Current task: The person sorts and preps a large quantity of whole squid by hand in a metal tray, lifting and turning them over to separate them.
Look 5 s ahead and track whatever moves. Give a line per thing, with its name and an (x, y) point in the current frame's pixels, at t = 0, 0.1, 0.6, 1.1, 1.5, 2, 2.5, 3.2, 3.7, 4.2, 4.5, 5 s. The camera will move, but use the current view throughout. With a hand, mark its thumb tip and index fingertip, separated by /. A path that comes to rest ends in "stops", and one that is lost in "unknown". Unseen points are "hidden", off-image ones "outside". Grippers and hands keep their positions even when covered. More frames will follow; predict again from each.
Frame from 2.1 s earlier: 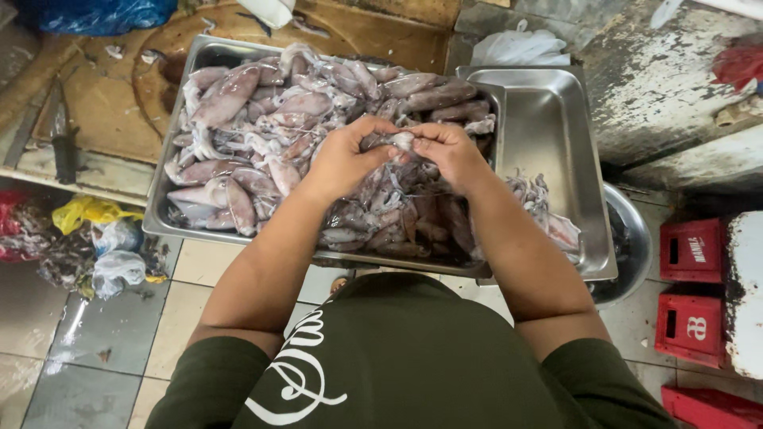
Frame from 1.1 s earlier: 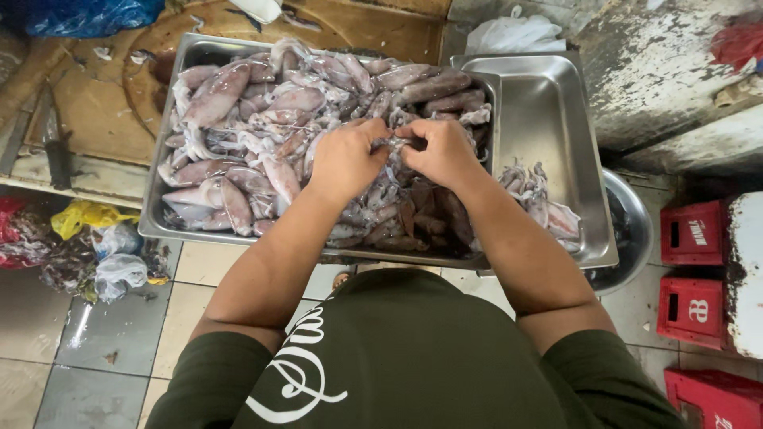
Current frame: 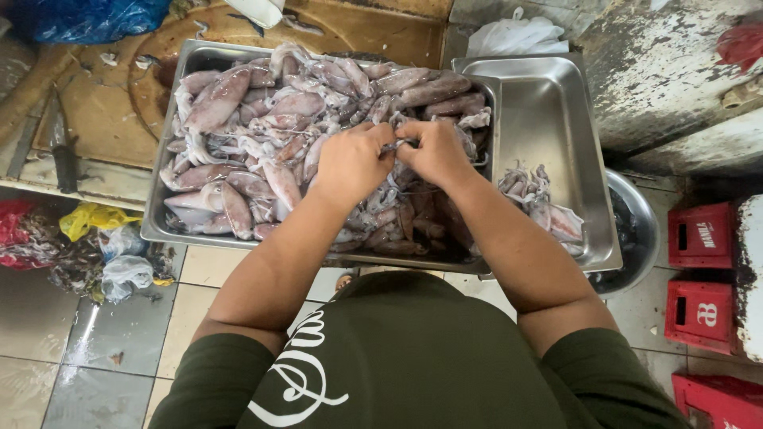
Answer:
small reddish-purple squid: (391, 147) (390, 147) (345, 142) (371, 140) (464, 131) (627, 183) (610, 188) (575, 198) stops
small brownish-purple squid: hidden hidden hidden hidden hidden hidden hidden (401, 157) (398, 173) (400, 179) stops
left hand: (389, 155)/(386, 145) (390, 152)/(384, 144) (352, 145)/(347, 135) (381, 144)/(376, 132) (423, 163)/(424, 105) (364, 206)/(364, 167) (394, 174)/(403, 154) (392, 180)/(397, 124) (410, 186)/(397, 171) (398, 190)/(393, 179) (408, 190)/(384, 181) (385, 182)/(382, 181)
right hand: (401, 149)/(397, 138) (403, 145)/(398, 133) (443, 82)/(439, 76) (463, 54)/(450, 25) (467, 129)/(455, 103) (651, 187)/(653, 173) (534, 163)/(538, 146) (406, 152)/(400, 157) (418, 172)/(415, 162) (411, 187)/(408, 177) (427, 175)/(433, 179) (407, 186)/(406, 180)

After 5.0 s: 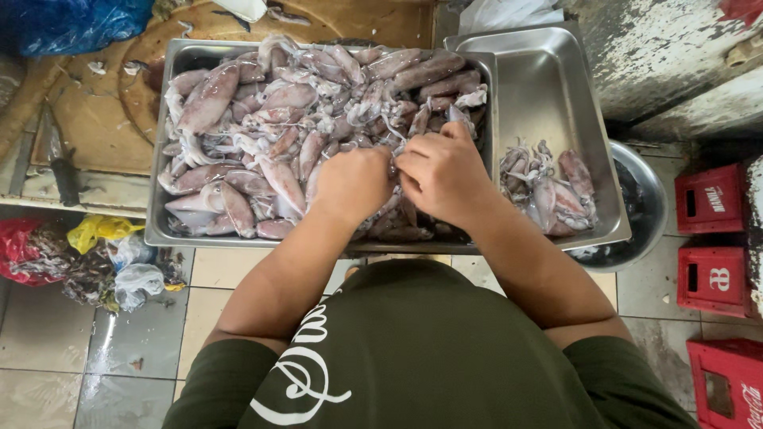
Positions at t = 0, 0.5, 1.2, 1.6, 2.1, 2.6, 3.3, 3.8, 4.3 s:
small brownish-purple squid: (392, 168) (388, 163) (396, 145) (403, 150) (403, 152) (403, 154) (370, 148) (377, 159) (418, 148)
left hand: (382, 170)/(378, 169) (392, 172)/(384, 151) (395, 144)/(401, 137) (403, 150)/(406, 144) (405, 156)/(403, 146) (408, 157)/(403, 144) (377, 148)/(371, 137) (387, 162)/(383, 148) (425, 152)/(412, 139)
right hand: (403, 173)/(401, 167) (463, 77)/(462, 87) (417, 145)/(410, 131) (418, 151)/(417, 137) (413, 156)/(418, 142) (421, 148)/(418, 141) (435, 131)/(438, 126) (466, 20)/(462, 15) (435, 151)/(424, 131)

